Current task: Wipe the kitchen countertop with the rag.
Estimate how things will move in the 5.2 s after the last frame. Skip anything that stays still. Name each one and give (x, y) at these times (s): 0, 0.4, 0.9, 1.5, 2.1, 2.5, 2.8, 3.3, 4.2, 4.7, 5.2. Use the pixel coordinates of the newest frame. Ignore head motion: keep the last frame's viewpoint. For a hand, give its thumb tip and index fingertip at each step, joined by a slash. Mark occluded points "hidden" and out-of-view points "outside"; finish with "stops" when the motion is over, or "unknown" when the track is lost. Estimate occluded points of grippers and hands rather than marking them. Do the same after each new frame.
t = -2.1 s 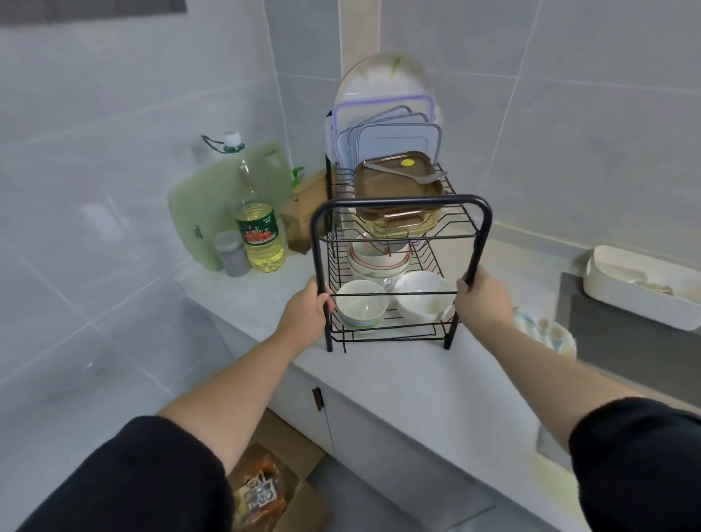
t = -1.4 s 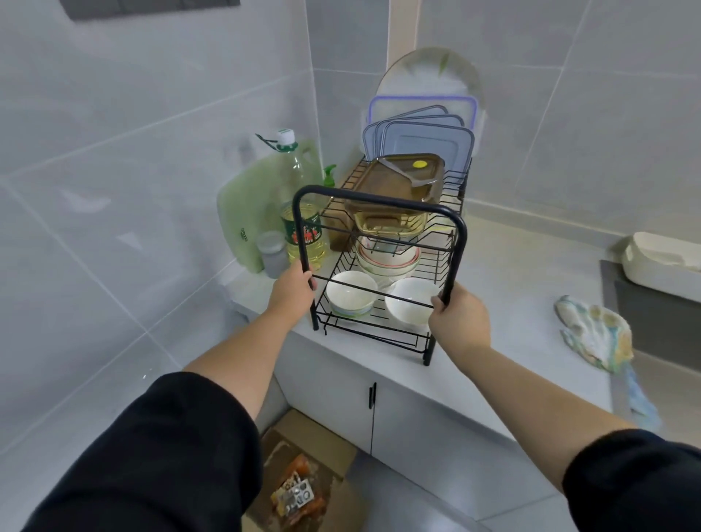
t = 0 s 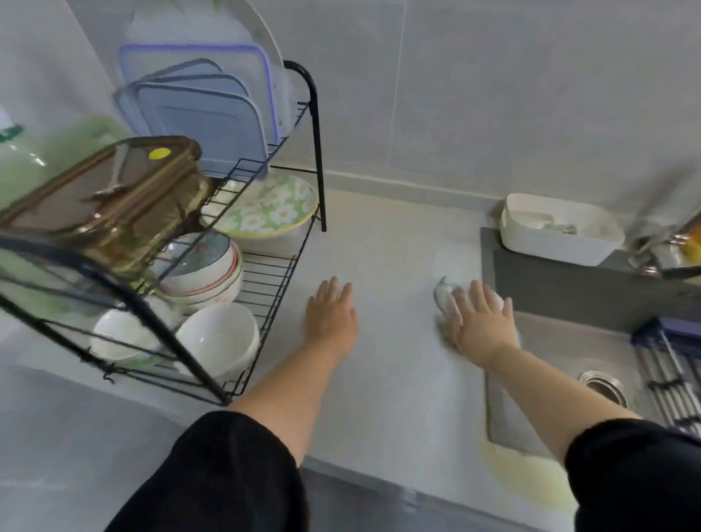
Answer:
white rag with teal and yellow stripes: (466, 304) (425, 285) (352, 211) (396, 222) (443, 242) (416, 232) (364, 221) (341, 213) (401, 212) (445, 246) (460, 311)
left hand: (351, 306)/(346, 280) (331, 268)/(321, 249) (332, 274)/(323, 266) (333, 263)/(326, 245) (330, 266)/(325, 244) (333, 262)/(326, 242) (334, 262)/(314, 241) (339, 274)/(339, 263) (344, 260)/(343, 248) (361, 287)/(351, 265) (374, 346)/(366, 315)
right hand: (450, 314)/(456, 291) (401, 301)/(399, 293) (331, 217)/(323, 204) (378, 233)/(371, 218) (418, 249)/(422, 239) (389, 239)/(394, 219) (348, 234)/(338, 222) (323, 211)/(312, 206) (388, 223)/(384, 206) (428, 256)/(425, 239) (436, 329)/(443, 303)

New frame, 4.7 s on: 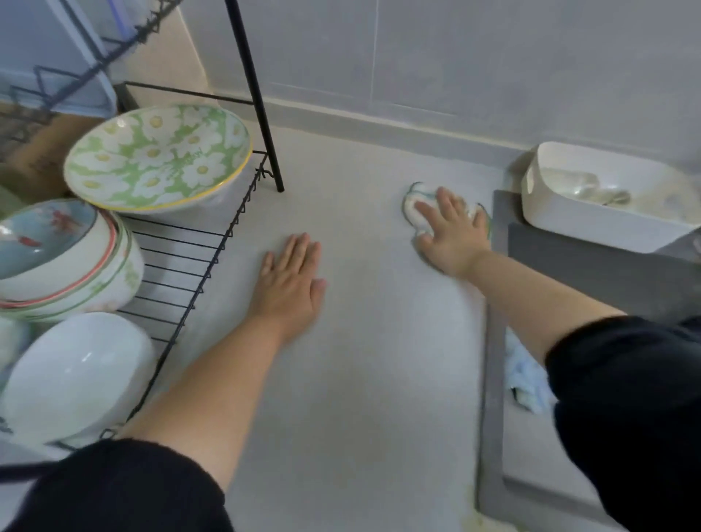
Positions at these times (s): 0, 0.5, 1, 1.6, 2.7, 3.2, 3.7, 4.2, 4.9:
black wire dish rack with dishes: (104, 186) (104, 186) (104, 186) (104, 186) (104, 186) (104, 186) (128, 165) (249, 161) (321, 116)
white rag with teal and yellow stripes: (444, 215) (455, 313) (439, 477) outside outside (553, 526) stops
left hand: (321, 276)/(313, 241) (331, 363)/(326, 316) (337, 443)/(342, 391) (433, 528)/(425, 449) (406, 509)/(408, 450) outside/(41, 467) outside outside (428, 306)/(430, 316)
right hand: (418, 232)/(418, 205) (419, 341)/(433, 302) outside/(410, 469) outside/(532, 526) outside/(499, 473) outside/(66, 381) outside/(28, 411) (312, 299)/(329, 340) (593, 333)/(559, 314)

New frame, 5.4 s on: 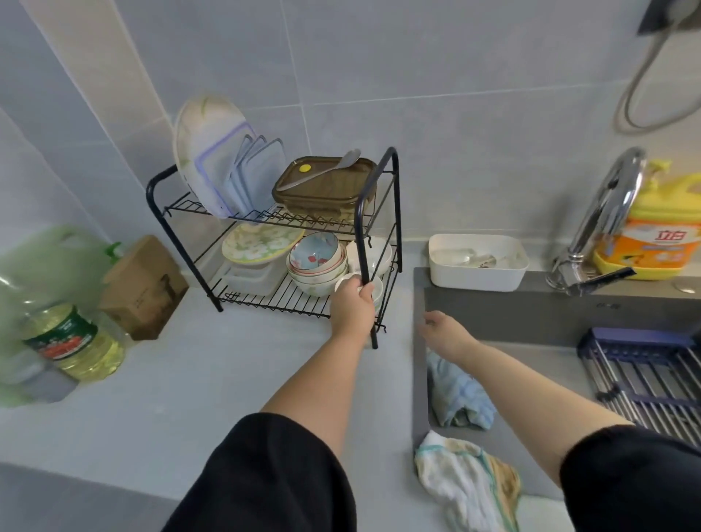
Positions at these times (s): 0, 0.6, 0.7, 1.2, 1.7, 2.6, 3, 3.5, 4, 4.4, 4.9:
black wire dish rack with dishes: (290, 225) (267, 218) (261, 218) (249, 215) (270, 220) stops
white rag with teal and yellow stripes: (469, 483) (469, 483) (469, 483) (469, 483) (469, 478) (626, 516) (700, 521) (597, 511) (644, 523) (593, 510) outside
left hand: (367, 282)/(369, 288) (356, 259)/(357, 263) (349, 259)/(351, 261) (343, 271)/(340, 276) (390, 430)/(396, 418) (511, 498)/(492, 466) (501, 497)/(485, 470) (495, 497)/(482, 470) (494, 496)/(484, 470) (504, 492)/(494, 467) outside/(670, 476)
right hand: (426, 327)/(424, 321) (417, 294)/(421, 284) (411, 294)/(416, 283) (402, 311)/(407, 298) (421, 465)/(433, 435) (574, 502)/(558, 458) (662, 470)/(653, 498) outside/(571, 494) outside outside/(568, 503) outside

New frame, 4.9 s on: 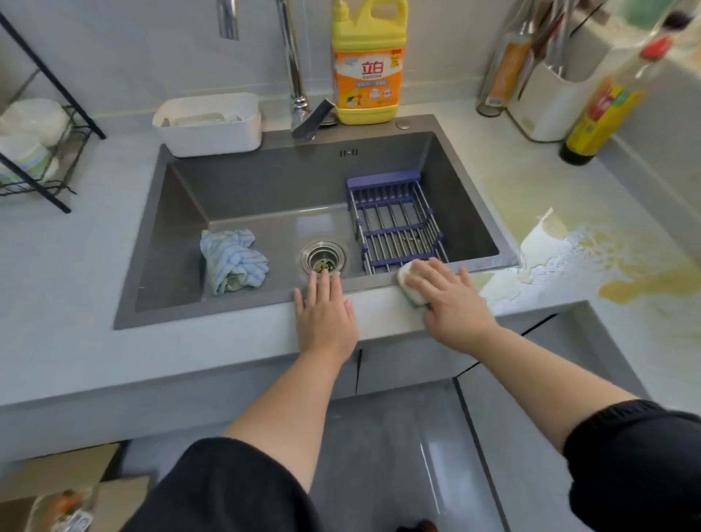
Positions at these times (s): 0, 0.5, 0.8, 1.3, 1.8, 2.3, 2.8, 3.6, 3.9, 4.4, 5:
white rag with teal and yellow stripes: (419, 282) (402, 281) (479, 272) (338, 314) (417, 290) (530, 267) (561, 267) (543, 236) (535, 263) (526, 248) (535, 253)
left hand: (346, 295)/(333, 267) (359, 302)/(345, 282) (361, 301)/(348, 274) (271, 324)/(265, 299) (364, 297)/(353, 266) (439, 283)/(430, 253) (439, 283)/(430, 254) (439, 282)/(431, 253) (439, 282)/(431, 252) (441, 285)/(428, 256) (448, 280)/(433, 251)
right hand: (428, 307)/(406, 277) (398, 302)/(388, 289) (477, 291)/(470, 282) (355, 342)/(331, 329) (426, 314)/(407, 300) (524, 285)/(505, 277) (567, 284)/(549, 279) (563, 252)/(553, 239) (518, 266)/(536, 242) (532, 259)/(507, 227) (516, 242)/(516, 214)

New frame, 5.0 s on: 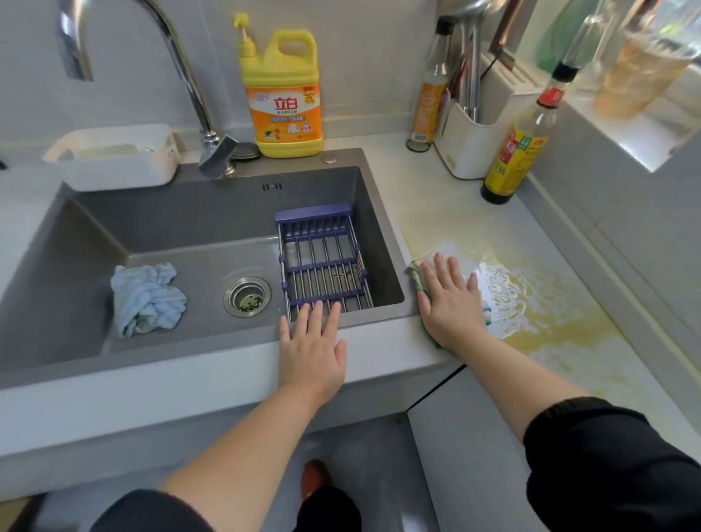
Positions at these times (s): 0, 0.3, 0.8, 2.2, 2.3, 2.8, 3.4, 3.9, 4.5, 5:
white rag with teal and yellow stripes: (444, 298) (436, 275) (418, 226) (362, 156) (374, 157) (398, 173) (419, 177) (428, 200) (449, 225) (484, 238)
left hand: (342, 333)/(334, 298) (367, 265)/(360, 235) (365, 176)/(358, 152) (335, 183)/(335, 147) (340, 171)/(336, 146) (368, 172)/(359, 152) (367, 173)/(359, 154) (368, 173)/(361, 155) (407, 217)/(398, 196) (415, 228)/(408, 206)
right hand: (421, 288)/(425, 257) (415, 270)/(418, 245) (399, 222)/(401, 200) (355, 149)/(354, 145) (368, 148)/(369, 145) (389, 173)/(392, 150) (404, 173)/(422, 159) (417, 199)/(423, 175) (441, 223)/(443, 199) (468, 235)/(483, 212)

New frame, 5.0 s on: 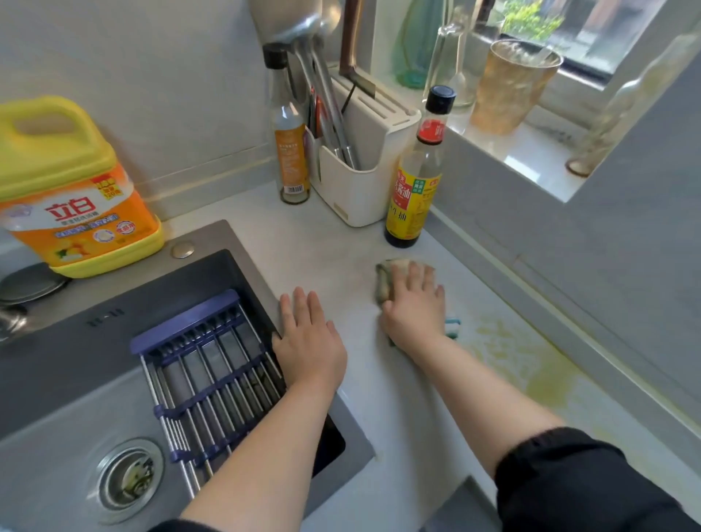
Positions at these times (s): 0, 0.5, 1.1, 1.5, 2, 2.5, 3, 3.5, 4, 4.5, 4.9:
white rag with teal and yellow stripes: (407, 296) (462, 300) (486, 316) (482, 349) (501, 401) (414, 337) (448, 399) (566, 414) (527, 364) (473, 376) (564, 439)
left hand: (327, 317)/(308, 288) (327, 316)/(308, 285) (379, 385)/(364, 343) (382, 429)/(362, 381) (366, 433)/(351, 383) (340, 438)/(311, 398) (354, 428)/(336, 386) (425, 414)/(400, 368) (424, 413)/(402, 366) (416, 412)/(397, 367) (414, 420)/(400, 372)
right hand: (389, 299)/(396, 264) (449, 303)/(453, 269) (480, 320)/(468, 283) (489, 339)/(463, 304) (528, 405)/(472, 408) (381, 337)/(377, 303) (421, 423)/(396, 391) (524, 428)/(516, 371) (511, 376)/(510, 331) (448, 410)/(433, 366) (550, 465)/(527, 451)

